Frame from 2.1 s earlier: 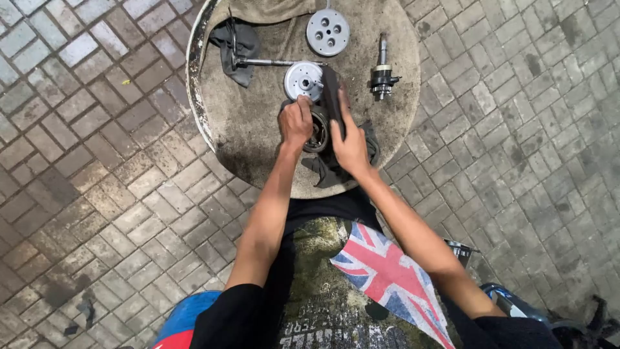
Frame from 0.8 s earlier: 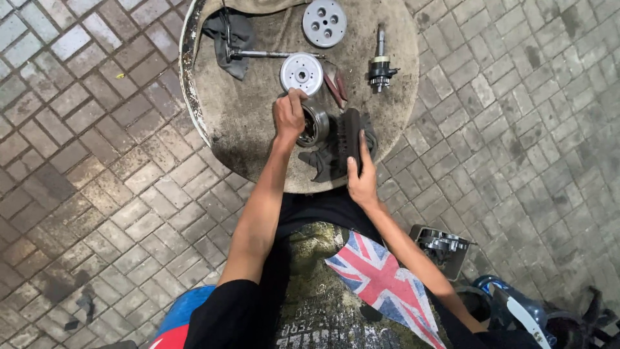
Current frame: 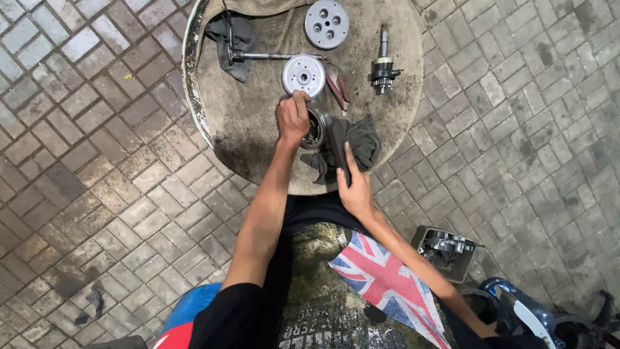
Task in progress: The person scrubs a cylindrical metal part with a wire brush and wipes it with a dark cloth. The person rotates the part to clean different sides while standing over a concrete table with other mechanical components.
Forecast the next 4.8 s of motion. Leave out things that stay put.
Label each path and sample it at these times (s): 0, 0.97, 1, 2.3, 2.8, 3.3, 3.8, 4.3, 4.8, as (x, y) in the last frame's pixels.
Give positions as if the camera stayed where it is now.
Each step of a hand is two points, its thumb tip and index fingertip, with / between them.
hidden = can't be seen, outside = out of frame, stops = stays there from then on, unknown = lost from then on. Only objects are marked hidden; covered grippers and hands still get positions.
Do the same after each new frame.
dark wire brush: (340, 150) (341, 147) (341, 148) (332, 116) (329, 124) (332, 132) (332, 138) (334, 145) (333, 146)
right hand: (342, 168)/(345, 142) (345, 159)/(345, 131) (347, 165)/(347, 138) (332, 139)/(338, 110) (328, 148)/(334, 119) (333, 153)/(339, 125) (334, 156)/(340, 129) (336, 163)/(341, 137) (334, 164)/(339, 138)

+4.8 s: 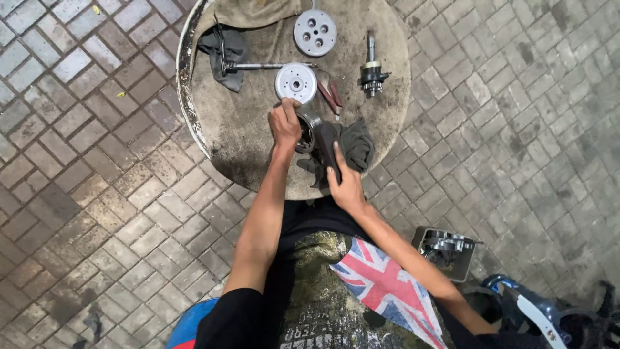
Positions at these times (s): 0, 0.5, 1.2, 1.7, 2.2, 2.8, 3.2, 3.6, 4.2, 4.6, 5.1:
cylindrical metal part: (306, 132) (301, 130) (297, 141) (291, 147) (287, 151) stops
dark wire brush: (329, 150) (341, 126) (329, 137) (316, 128) (313, 140) (317, 154) (300, 153) (302, 164) (297, 152) (307, 168) (303, 167)
left hand: (282, 99)/(300, 106) (272, 104)/(293, 110) (264, 128)/(287, 127) (269, 144)/(279, 145) (271, 151)/(274, 144) (288, 164)/(274, 148) (301, 174)/(271, 143) (299, 173)/(272, 148) (299, 172)/(275, 147) stops
right hand: (331, 168)/(335, 142) (343, 139)/(353, 118) (315, 158)/(324, 143) (303, 151)/(307, 146) (307, 160)/(308, 157) (319, 167)/(321, 144) (311, 172)/(303, 143) (314, 185)/(302, 155) (309, 174)/(296, 144) (321, 188)/(310, 160) (317, 188)/(307, 160)

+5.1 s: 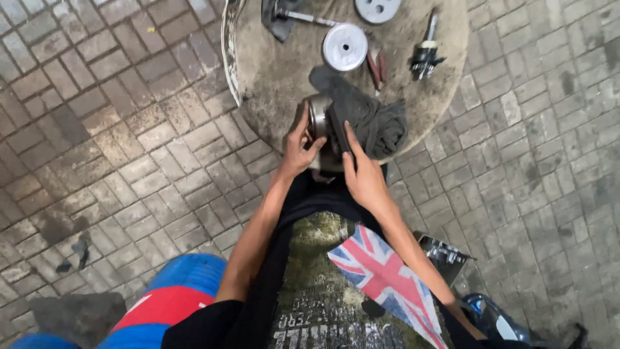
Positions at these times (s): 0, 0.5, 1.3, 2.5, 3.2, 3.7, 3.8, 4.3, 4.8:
dark wire brush: (339, 131) (343, 130) (326, 82) (333, 85) (338, 114) (336, 108) (338, 115) (338, 119) (335, 119)
right hand: (348, 155)/(344, 124) (352, 152)/(348, 122) (331, 103)/(328, 68) (336, 108)/(332, 72) (344, 139)/(339, 105) (339, 131)/(335, 96) (346, 143)/(342, 108) (349, 147)/(343, 115) (343, 146)/(340, 110)

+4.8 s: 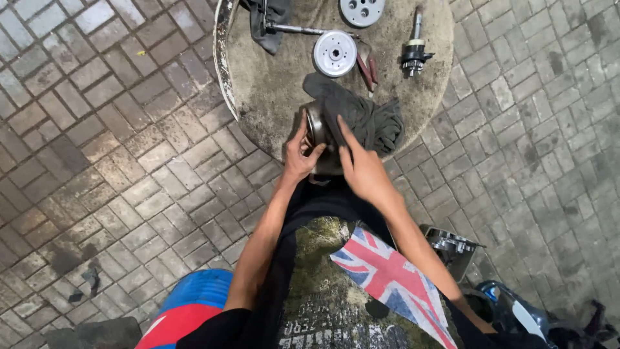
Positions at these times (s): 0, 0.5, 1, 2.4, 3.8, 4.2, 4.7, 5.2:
dark wire brush: (333, 124) (332, 109) (337, 83) (326, 103) (334, 122) (322, 97) (318, 98) (321, 93)
right hand: (344, 149)/(337, 114) (337, 129)/(329, 101) (340, 94)/(341, 69) (335, 131)/(328, 103) (343, 147)/(339, 115) (332, 123)/(325, 93) (327, 122)/(319, 92) (330, 119)/(325, 87)

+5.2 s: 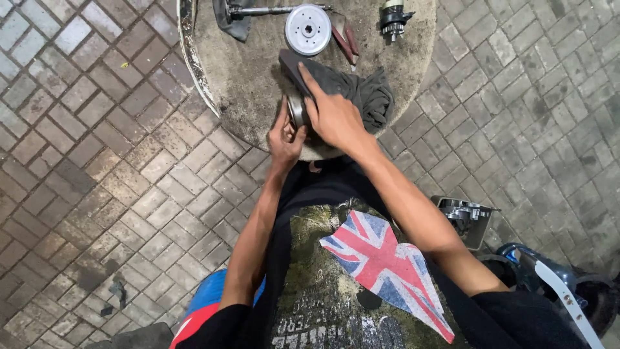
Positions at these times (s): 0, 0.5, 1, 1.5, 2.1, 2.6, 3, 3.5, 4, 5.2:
dark wire brush: (295, 76) (294, 69) (305, 82) (305, 77) (299, 68) (300, 67) (300, 77) (299, 84) (302, 85) (344, 112)
right hand: (310, 102)/(298, 68) (306, 96)/(294, 64) (312, 108)/(306, 68) (313, 99)/(307, 62) (307, 95)/(301, 57) (299, 92)/(294, 53) (303, 101)/(298, 64) (308, 111)/(299, 75) (313, 111)/(305, 74) (357, 128)/(352, 111)

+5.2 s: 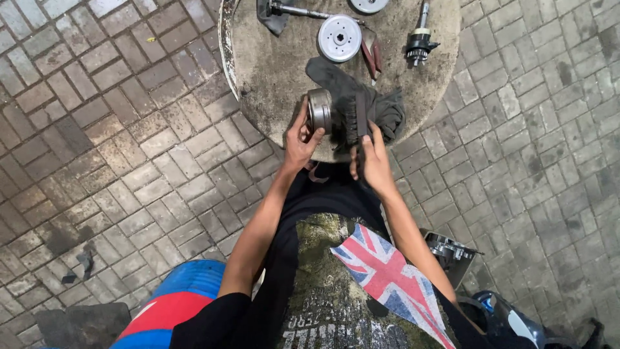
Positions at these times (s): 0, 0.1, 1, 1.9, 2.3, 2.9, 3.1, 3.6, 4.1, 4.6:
cylindrical metal part: (320, 111) (321, 110) (319, 112) (316, 113) (310, 127) (317, 113) stops
dark wire brush: (358, 120) (355, 119) (335, 104) (327, 78) (314, 94) (329, 78) (330, 103) (333, 116) (360, 84) (362, 114)
left hand: (323, 126)/(304, 95) (321, 128)/(304, 99) (326, 132)/(305, 99) (326, 130)/(302, 97) (324, 136)/(313, 107) (324, 129)/(304, 97) stops
right hand: (367, 137)/(366, 121) (365, 135)/(362, 120) (339, 116)/(340, 83) (329, 97)/(334, 65) (316, 118)/(314, 86) (336, 103)/(334, 68) (340, 128)/(335, 94) (342, 141)/(339, 108) (361, 94)/(370, 69) (369, 126)/(369, 102)

